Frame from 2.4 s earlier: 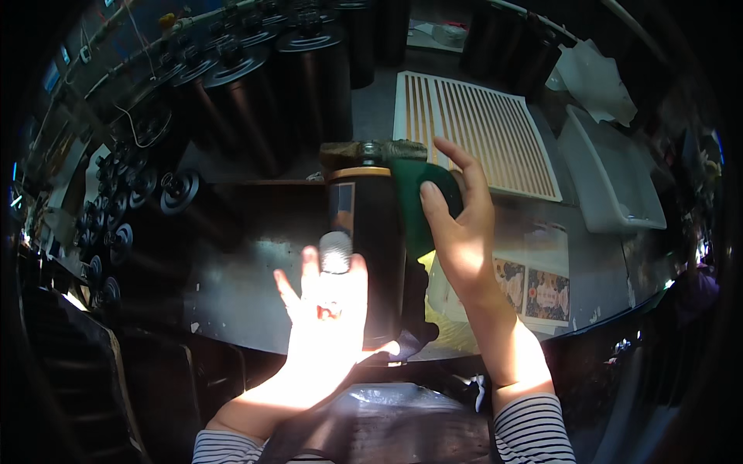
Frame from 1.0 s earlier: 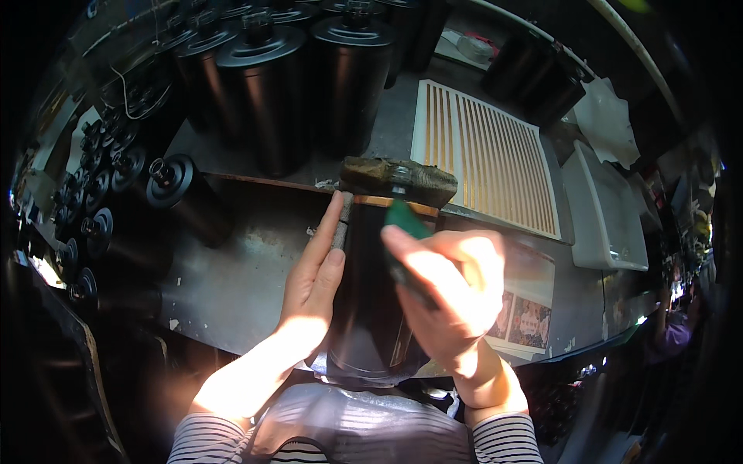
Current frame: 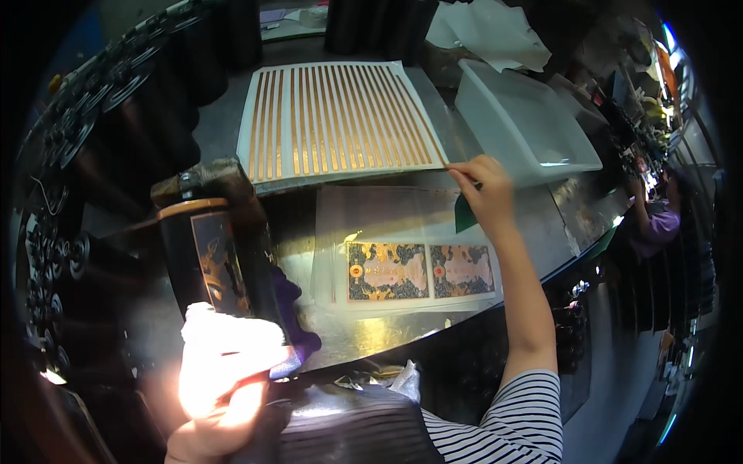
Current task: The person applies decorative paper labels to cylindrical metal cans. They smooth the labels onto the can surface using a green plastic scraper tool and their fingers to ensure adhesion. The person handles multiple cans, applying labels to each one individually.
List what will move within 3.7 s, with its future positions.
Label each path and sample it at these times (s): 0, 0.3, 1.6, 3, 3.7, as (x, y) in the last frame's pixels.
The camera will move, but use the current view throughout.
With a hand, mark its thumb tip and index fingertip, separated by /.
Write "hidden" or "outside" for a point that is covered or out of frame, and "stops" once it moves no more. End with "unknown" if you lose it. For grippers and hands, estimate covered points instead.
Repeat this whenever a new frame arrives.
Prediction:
green plastic scraper: (464, 212) hidden hidden (302, 411) (301, 406)
gold decorative strip: (420, 116) (413, 271) (326, 387) (250, 370) (249, 369)
left hand: (253, 369)/(264, 342) (393, 354)/(399, 341) (238, 391)/(241, 393) (229, 373)/(214, 374) (235, 368)/(190, 307)
right hand: (454, 180)/(455, 169) (407, 366)/(405, 358) (421, 360)/(411, 340) (269, 367)/(280, 363) (269, 364)/(285, 357)

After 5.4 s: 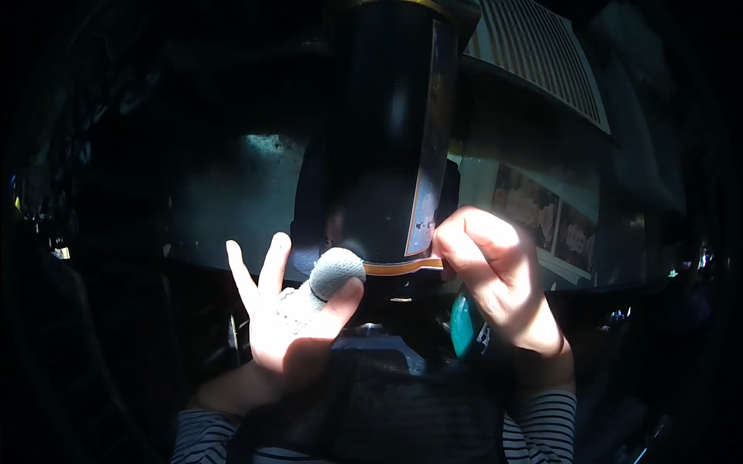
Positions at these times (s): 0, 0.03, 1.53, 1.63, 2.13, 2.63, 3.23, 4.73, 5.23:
black can with gold trim: (392, 133) (395, 138) (393, 134) (390, 143) (390, 133) (416, 151) (387, 141) (388, 142) (384, 146)
green plastic scraper: (462, 325) (464, 328) (472, 330) (466, 334) (475, 327) (514, 333) (473, 335) (482, 329) (477, 336)
gold decorative strip: (401, 268) (408, 268) (378, 265) (383, 273) (386, 263) (414, 284) (353, 272) (353, 272) (386, 280)
left hand: (339, 302)/(343, 263) (348, 302)/(354, 269) (336, 283)/(319, 223) (346, 300)/(351, 272) (382, 258)/(339, 168) (427, 305)/(460, 294) (390, 313)/(395, 293) (394, 315)/(408, 299) (350, 306)/(338, 278)
right hand: (438, 240)/(436, 259) (438, 240)/(435, 258) (425, 269)/(437, 265) (422, 274)/(435, 268) (432, 262)/(441, 262) (476, 255)/(465, 265) (431, 264)/(436, 267) (445, 256)/(436, 266) (452, 245)/(436, 270)

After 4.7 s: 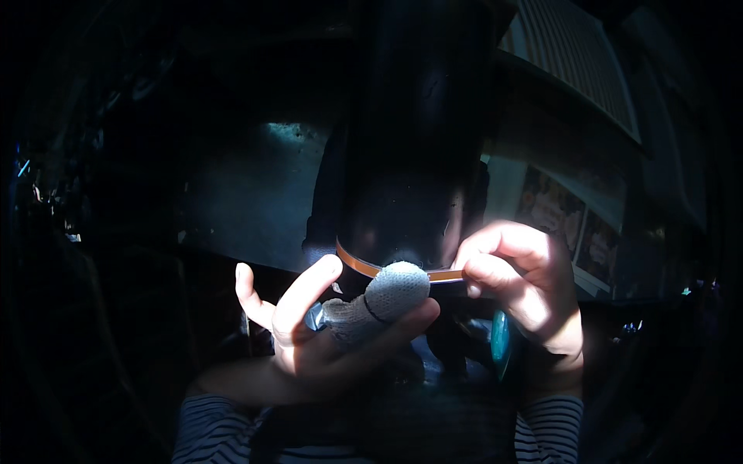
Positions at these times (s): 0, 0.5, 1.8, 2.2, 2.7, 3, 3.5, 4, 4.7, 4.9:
black can with gold trim: (416, 133) (412, 138) (424, 124) (412, 127) (419, 125) (420, 124) (415, 123) (410, 120) (398, 114) (392, 122)
green plastic scraper: (500, 340) (494, 347) (467, 365) (469, 368) hidden hidden hidden hidden (449, 275) (454, 263)
gold decorative strip: (371, 270) (405, 281) (399, 269) (380, 270) (368, 267) (372, 272) (386, 265) (375, 250) (376, 253) (366, 246)
left hand: (410, 316)/(426, 303) (365, 304)/(354, 276) (385, 254)/(370, 173) (405, 291)/(434, 294) (399, 264)/(362, 116) (422, 279)/(362, 117) (421, 275)/(371, 127) (379, 303)/(412, 280) (375, 244)/(362, 143) (357, 243)/(318, 151)
right hand: (469, 260)/(459, 269) (477, 248)/(458, 273) (446, 288)/(452, 278) (457, 300)/(468, 285) (451, 291)/(440, 271) (447, 293)/(437, 269) (450, 291)/(439, 264) (455, 296)/(451, 260) (446, 268)/(470, 236) (454, 252)/(472, 228)

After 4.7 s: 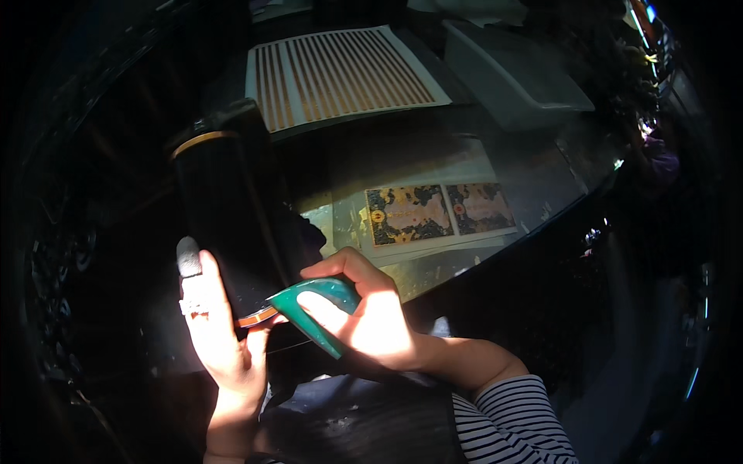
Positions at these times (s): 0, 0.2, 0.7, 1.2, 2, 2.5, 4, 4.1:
black can with gold trim: (226, 226) (230, 231) (225, 232) (243, 230) (231, 228) (242, 233) (546, 393) (543, 392)
green plastic scraper: (313, 307) (318, 298) (338, 288) (339, 312) (320, 311) (333, 309) (553, 429) (544, 427)
gold decorative strip: (258, 317) (255, 316) (263, 320) (279, 324) (274, 320) (275, 320) (522, 390) (520, 389)
left hand: (262, 313)/(210, 256) (248, 316)/(198, 271) (258, 298)/(188, 251) (273, 308)/(197, 253) (277, 288)/(220, 227) (293, 311)/(197, 242) (352, 319)/(364, 238) (366, 315)/(386, 243)
right hand: (308, 304)/(314, 275) (310, 291)/(319, 268) (335, 275)/(343, 257) (333, 294)/(340, 271) (315, 301)/(322, 276) (324, 300)/(332, 275) (567, 396)/(559, 404) (557, 396)/(550, 404)

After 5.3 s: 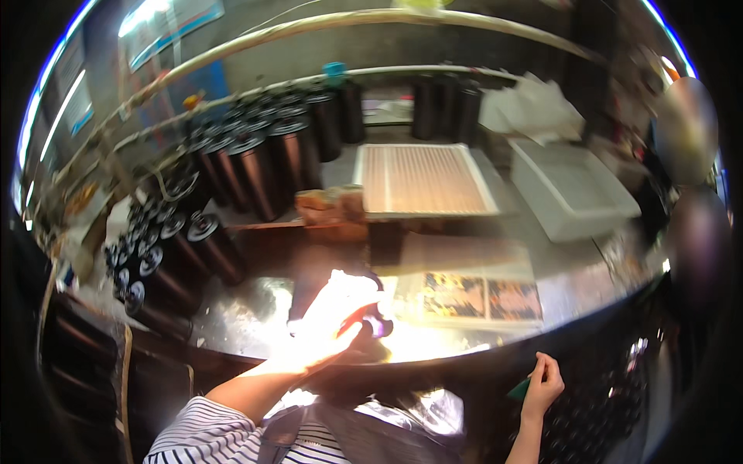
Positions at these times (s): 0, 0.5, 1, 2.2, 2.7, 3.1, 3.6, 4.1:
black cylindrical can: (257, 177) (257, 177) (231, 201) (330, 253) (328, 261) (305, 242) (324, 217) (324, 217)
green plastic scraper: (519, 390) (476, 332) (465, 365) (498, 262) (504, 304) (377, 247) (370, 263) (380, 263)
ornate decorative label: (512, 299) (512, 299) (512, 299) (512, 265) (469, 276) (334, 277) (326, 264) (330, 257)
left hand: (359, 319)/(374, 296) (283, 189)/(227, 163) (233, 202)/(195, 183) (327, 254)/(308, 226) (327, 271)/(304, 228) (252, 242)/(311, 248) (306, 230)/(304, 241) (294, 229)/(304, 247)
right hand: (541, 359)/(538, 357) (489, 294)/(484, 294) (471, 337)/(470, 328) (503, 237)/(506, 229) (495, 265)/(492, 251) (354, 209)/(361, 219) (353, 225)/(357, 231) (361, 215)/(365, 229)

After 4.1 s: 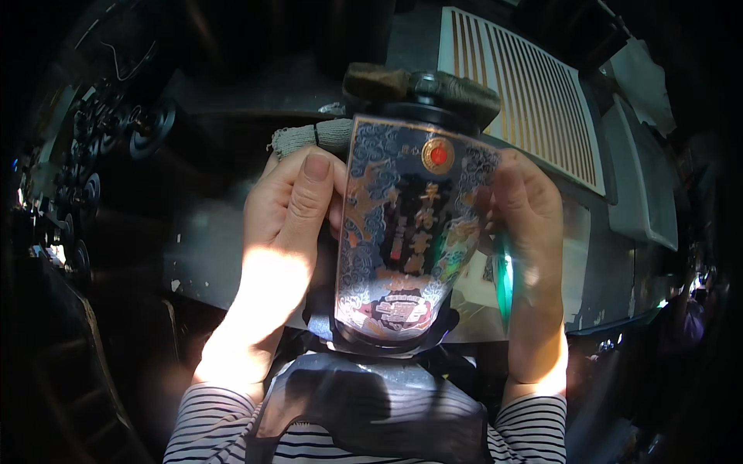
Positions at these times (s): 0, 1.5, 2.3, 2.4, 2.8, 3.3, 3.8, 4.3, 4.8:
black cylindrical can: (401, 226) (401, 226) (399, 232) (398, 231) (412, 228) (402, 230) (405, 235) (399, 229) (387, 238)
green plastic scraper: (504, 278) (485, 264) (441, 329) (441, 331) (463, 346) (473, 336) (472, 322) (461, 279) (434, 195)
left hand: (337, 162)/(351, 197) (358, 136)/(353, 148) (363, 114)/(368, 105) (371, 116)/(374, 109) (368, 326)/(364, 169) (340, 328)/(348, 148) (354, 316)/(360, 133) (390, 357)/(360, 211) (313, 302)/(323, 237)
right hand: (495, 162)/(479, 179) (481, 163)/(479, 171) (449, 269)/(484, 161) (447, 270)/(486, 160) (426, 336)/(479, 184) (426, 320)/(471, 168) (433, 306)/(492, 146) (591, 189)/(553, 175) (457, 202)/(419, 162)

